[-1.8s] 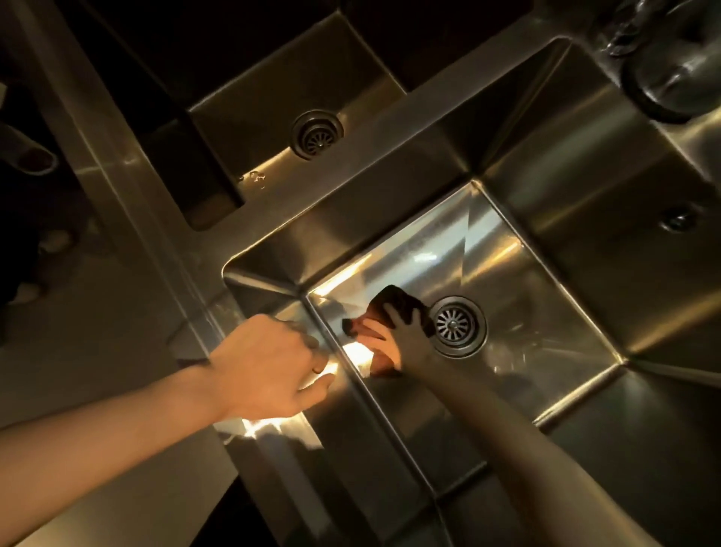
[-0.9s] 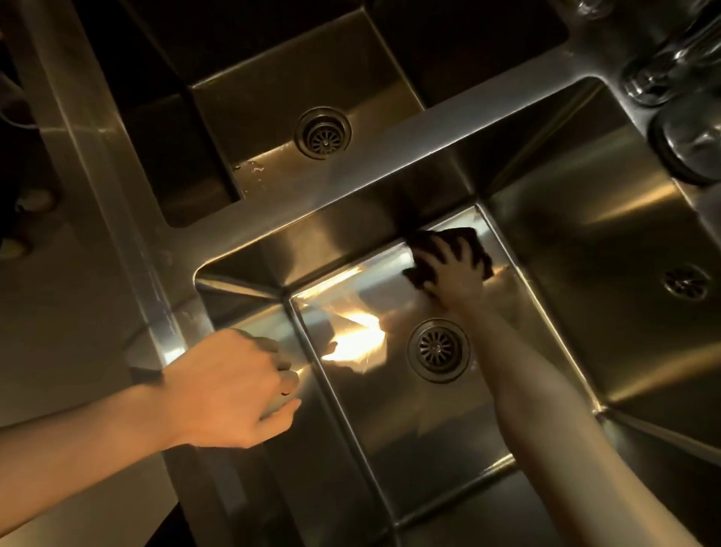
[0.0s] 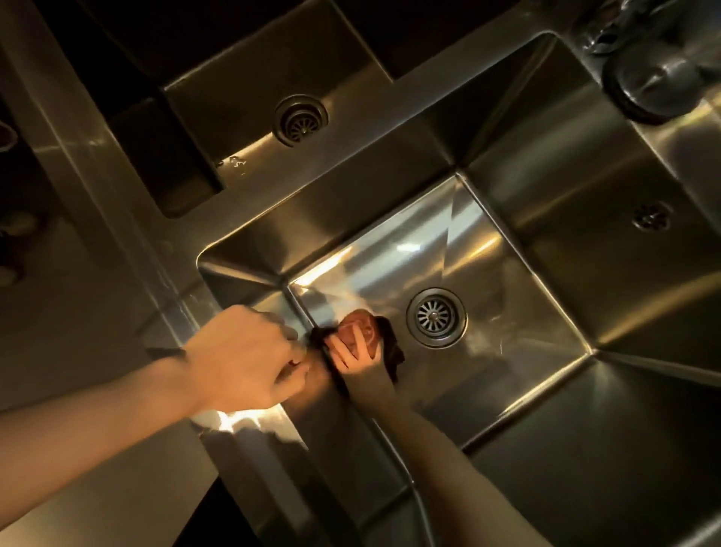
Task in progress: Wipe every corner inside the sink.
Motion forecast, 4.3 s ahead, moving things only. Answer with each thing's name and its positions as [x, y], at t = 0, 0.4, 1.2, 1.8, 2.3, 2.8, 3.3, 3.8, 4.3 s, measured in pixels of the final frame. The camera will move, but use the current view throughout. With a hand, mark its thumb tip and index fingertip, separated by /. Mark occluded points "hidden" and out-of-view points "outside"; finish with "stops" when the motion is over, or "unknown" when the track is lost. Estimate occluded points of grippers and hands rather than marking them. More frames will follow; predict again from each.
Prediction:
brown cleaning cloth: [363, 342] [461, 392] [453, 261] [547, 339] [493, 189] [560, 299] [479, 241] [367, 266] [380, 351]
left hand: [306, 365]/[276, 371] [310, 364]/[290, 362] [303, 365]/[295, 365] [300, 363]/[279, 370] [307, 364]/[281, 362] [302, 359]/[270, 364] [303, 365]/[267, 375] [300, 360]/[262, 373] [304, 356]/[267, 365]
right hand: [341, 368]/[337, 352] [430, 391]/[447, 358] [421, 283]/[428, 243] [518, 321]/[554, 307] [495, 223]/[477, 195] [536, 310]/[531, 303] [452, 238]/[476, 220] [340, 291]/[335, 257] [351, 394]/[350, 367]

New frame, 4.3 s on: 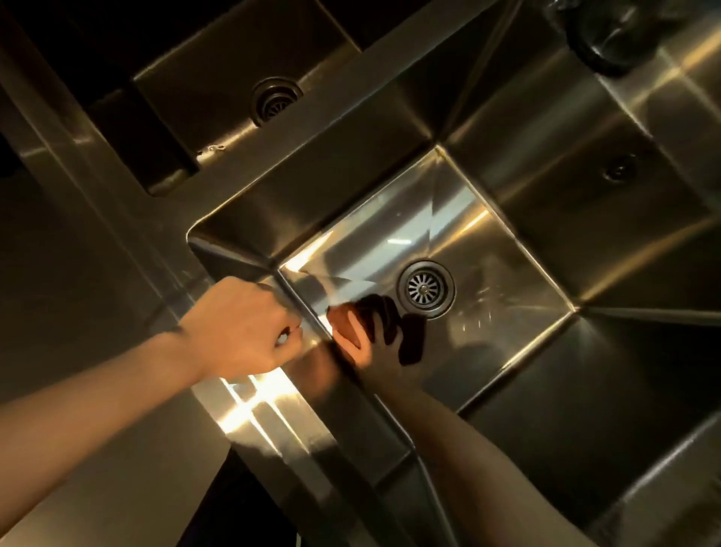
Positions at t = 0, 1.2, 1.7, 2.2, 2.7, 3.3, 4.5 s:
brown cleaning cloth: [374, 327] [397, 447] outside outside outside [220, 360] [85, 152]
left hand: [301, 324]/[265, 338] [315, 319]/[297, 315] [290, 350]/[290, 347] [269, 423]/[305, 367] [181, 330]/[215, 291] [98, 262]/[134, 226] outside
right hand: [349, 370]/[346, 345] [388, 450]/[381, 442] outside outside outside [165, 392]/[179, 319] [39, 198]/[61, 136]

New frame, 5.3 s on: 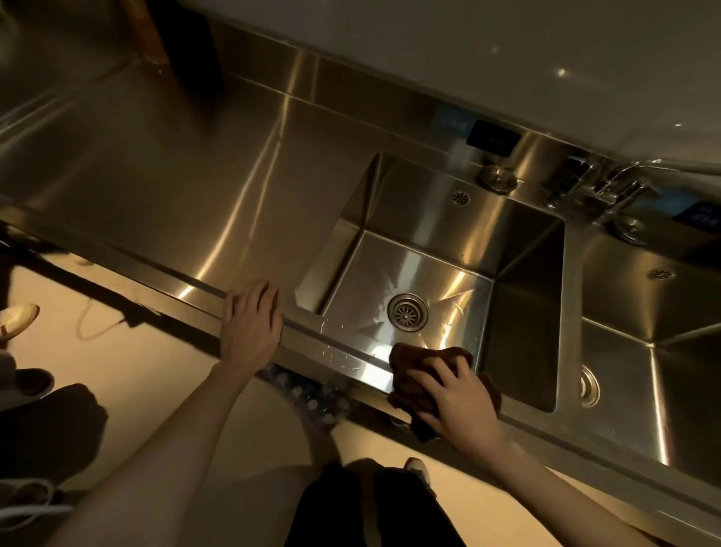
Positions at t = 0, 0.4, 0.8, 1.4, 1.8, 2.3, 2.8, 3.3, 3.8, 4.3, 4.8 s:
brown cleaning cloth: [437, 383] [345, 338] [383, 355] [331, 333] [331, 337] [342, 231] [384, 161] [431, 169] [431, 166] [443, 201] [545, 184]
left hand: [278, 305]/[271, 292] [271, 305]/[270, 292] [269, 306]/[272, 291] [252, 275]/[264, 268] [266, 248]/[279, 240] [302, 213]/[308, 205] [343, 199]/[334, 185] [343, 198]/[334, 187] [346, 185]/[336, 186] [343, 194]/[345, 181] [499, 177]/[501, 176]
right hand: [415, 422]/[413, 378] [317, 358]/[319, 329] [356, 390]/[354, 353] [292, 358]/[306, 329] [286, 347]/[306, 323] [326, 245]/[334, 222] [369, 151]/[375, 137] [410, 157]/[423, 154] [418, 155]/[430, 150] [435, 191]/[437, 178] [534, 201]/[544, 171]

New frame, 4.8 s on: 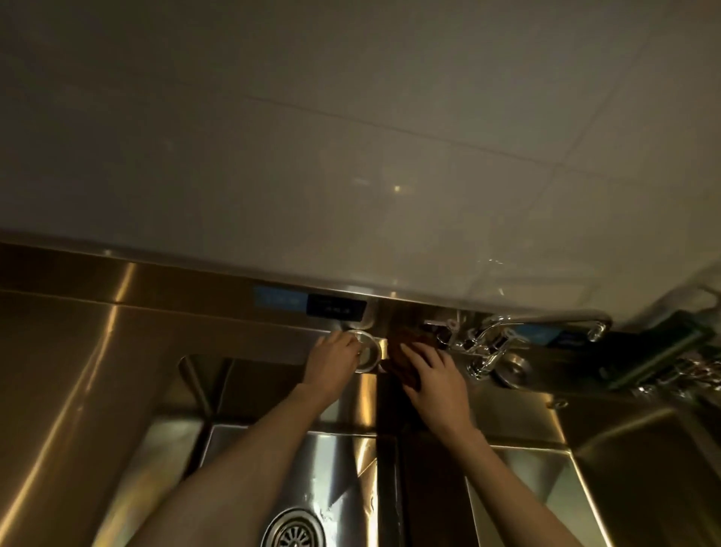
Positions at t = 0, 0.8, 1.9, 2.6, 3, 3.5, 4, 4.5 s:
brown cleaning cloth: [410, 359] [395, 368] [249, 351] [394, 369] [398, 384] [454, 387] outside outside
round metal drain stopper: [359, 351] [301, 419] [201, 412] [272, 339] stops
left hand: [355, 355]/[359, 348] [301, 413]/[302, 415] [194, 417]/[201, 411] [261, 360]/[263, 346] [275, 338]/[277, 328] [353, 399]/[362, 351] outside outside
right hand: [404, 383]/[404, 341] [386, 363]/[387, 330] [225, 349]/[223, 323] [379, 369]/[383, 344] [391, 398]/[393, 370] [451, 392]/[459, 384] outside outside

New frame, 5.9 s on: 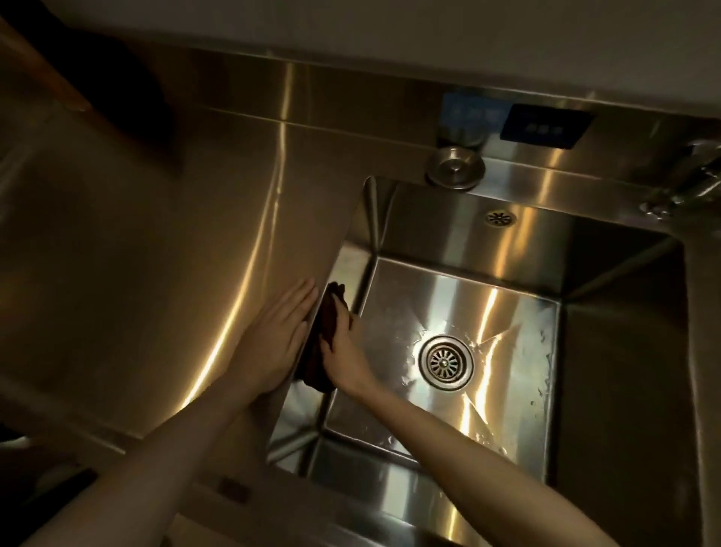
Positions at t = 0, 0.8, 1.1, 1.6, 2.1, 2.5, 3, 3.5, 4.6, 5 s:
brown cleaning cloth: [324, 338] [333, 313] [368, 247] [366, 256] [354, 290] [337, 345] [324, 395] [324, 408] [369, 437] [394, 465]
left hand: [308, 317]/[316, 287] [313, 276]/[317, 246] [322, 290]/[321, 248] [325, 299]/[325, 251] [324, 299]/[332, 257] stops
right hand: [319, 337]/[337, 295] [333, 323]/[349, 270] [368, 239]/[372, 213] [370, 258]/[381, 233] [345, 315]/[366, 266] [327, 371]/[348, 319] [309, 419]/[331, 362] [325, 440]/[319, 383] [385, 450]/[343, 433] [420, 486]/[368, 461]

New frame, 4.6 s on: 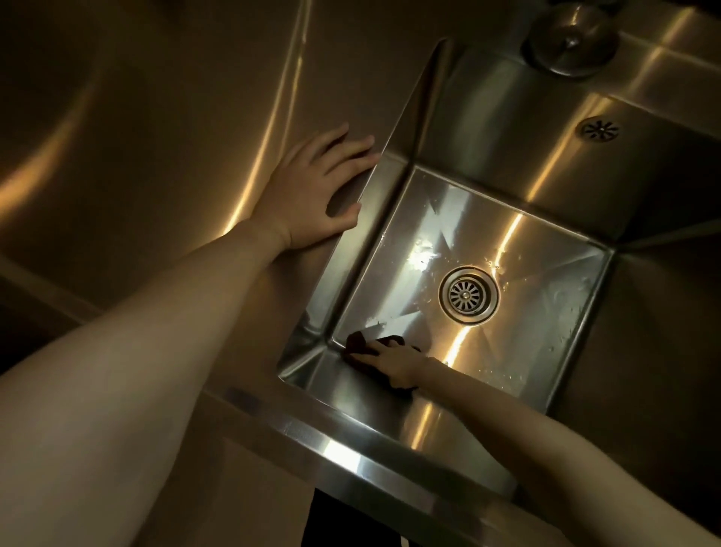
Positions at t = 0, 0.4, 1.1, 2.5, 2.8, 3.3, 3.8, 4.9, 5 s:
brown cleaning cloth: [377, 356] [403, 389] [428, 369] [648, 405] [555, 410] [546, 340] [570, 315] [525, 238] [504, 230]
left hand: [357, 203]/[376, 149] [356, 203]/[374, 153] [427, 335]/[458, 335] [596, 403]/[668, 418] [535, 414]/[564, 422] [551, 357]/[578, 342] [570, 332]/[599, 314] [523, 241]/[533, 234] [503, 251]/[514, 230]
right hand: [392, 371]/[351, 349] [426, 412]/[377, 382] [575, 530]/[538, 462] outside/[620, 531] [662, 529]/[630, 490] [675, 466]/[679, 462] [680, 468]/[683, 465] [701, 411]/[701, 405] [702, 414]/[701, 407]

